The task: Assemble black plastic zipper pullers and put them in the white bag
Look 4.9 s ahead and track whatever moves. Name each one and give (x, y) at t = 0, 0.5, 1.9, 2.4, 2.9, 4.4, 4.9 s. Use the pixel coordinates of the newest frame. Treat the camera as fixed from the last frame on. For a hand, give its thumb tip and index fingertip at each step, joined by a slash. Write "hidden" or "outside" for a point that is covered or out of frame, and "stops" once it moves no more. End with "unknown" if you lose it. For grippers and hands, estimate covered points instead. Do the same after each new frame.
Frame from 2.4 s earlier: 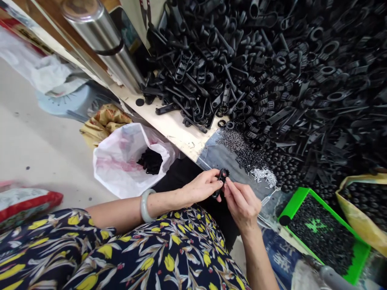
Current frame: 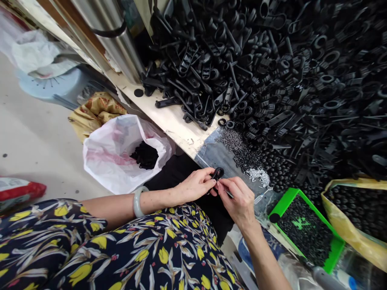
left hand: (219, 183)/(221, 180) (213, 186)/(220, 178) (214, 185)/(220, 175) (224, 187)/(220, 175) (220, 185)/(218, 176) (215, 183)/(220, 174) (217, 186)/(223, 170)
right hand: (221, 184)/(219, 184) (220, 181)/(219, 183) (225, 183)/(217, 184) (221, 177)/(214, 177) (221, 174)/(215, 175) (214, 173)/(216, 176) (220, 173)/(217, 168)

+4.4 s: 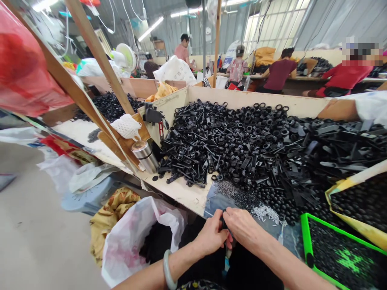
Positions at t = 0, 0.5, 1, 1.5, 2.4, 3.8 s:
black plastic zipper puller: (223, 220) (223, 220) (223, 221) (226, 220) (229, 222) (221, 210)
left hand: (228, 234)/(229, 222) (229, 234)/(230, 217) (229, 232)/(228, 223) (233, 231)/(230, 221) (236, 230)/(232, 222) (222, 211)/(224, 211)
right hand: (226, 226)/(228, 228) (228, 221)/(224, 217) (230, 222)/(226, 218) (229, 224)/(227, 211) (243, 232)/(240, 225) (252, 225)/(249, 226)

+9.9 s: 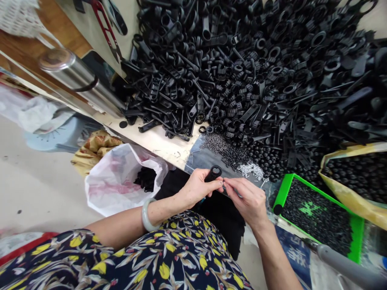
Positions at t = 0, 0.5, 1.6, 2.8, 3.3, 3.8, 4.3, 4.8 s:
tiny metal spring: (224, 181) (228, 176) (225, 176) (225, 173) (225, 173) (228, 177) hidden hidden
left hand: (225, 183)/(223, 184) (229, 178)/(228, 177) (228, 177)/(224, 181) (226, 172)/(222, 179) (227, 173)/(223, 181) (222, 175)/(223, 180) (219, 185)/(218, 176) (217, 185)/(217, 180)
right hand: (228, 186)/(223, 183) (231, 177)/(229, 175) (229, 182)/(224, 176) (226, 178)/(225, 174) (226, 179)/(226, 174) (228, 181)/(229, 178) (219, 182)/(219, 179) (218, 182)/(217, 179)

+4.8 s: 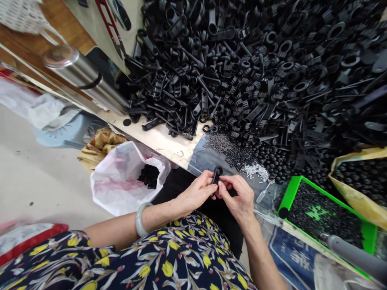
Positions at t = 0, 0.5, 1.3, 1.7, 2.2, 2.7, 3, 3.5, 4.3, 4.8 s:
left hand: (221, 186)/(221, 181) (220, 186)/(219, 181) (221, 182)/(219, 179) (219, 182)/(218, 179) (215, 184)/(218, 179) (215, 186)/(216, 180) (216, 183)/(216, 177) (217, 182)/(218, 178) stops
right hand: (222, 183)/(220, 179) (222, 182)/(219, 181) (222, 178)/(220, 181) (222, 176)/(221, 181) (221, 175)/(226, 180) (213, 179)/(221, 181) (213, 175)/(219, 179) (214, 176)/(219, 181) stops

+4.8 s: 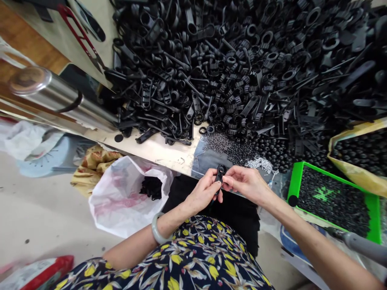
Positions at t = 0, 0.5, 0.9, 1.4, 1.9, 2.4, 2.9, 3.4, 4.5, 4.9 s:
black plastic zipper puller: (219, 175) (220, 174) (220, 173) (219, 173) (220, 172) (219, 175) (218, 175) (221, 172) (220, 165) (220, 164)
small clear-handled screwdriver: (272, 182) (272, 182) (272, 182) (272, 182) (272, 182) (272, 182) (272, 182) (272, 182) (272, 183) (259, 200)
left hand: (224, 180)/(224, 178) (223, 181)/(223, 177) (222, 182)/(223, 178) (221, 182)/(223, 177) (221, 183)/(223, 178) (221, 182)/(223, 177) (224, 179)/(221, 176) (227, 177)/(220, 176) (227, 169)/(219, 165) (227, 169)/(220, 165)
right hand: (223, 178)/(225, 183) (225, 177)/(227, 182) (225, 176)/(227, 183) (227, 175)/(223, 177) (227, 175)/(227, 178) (226, 175)/(226, 179) (226, 176)/(225, 181) (227, 176)/(226, 180) (271, 182)/(281, 168) (260, 188)/(253, 188)

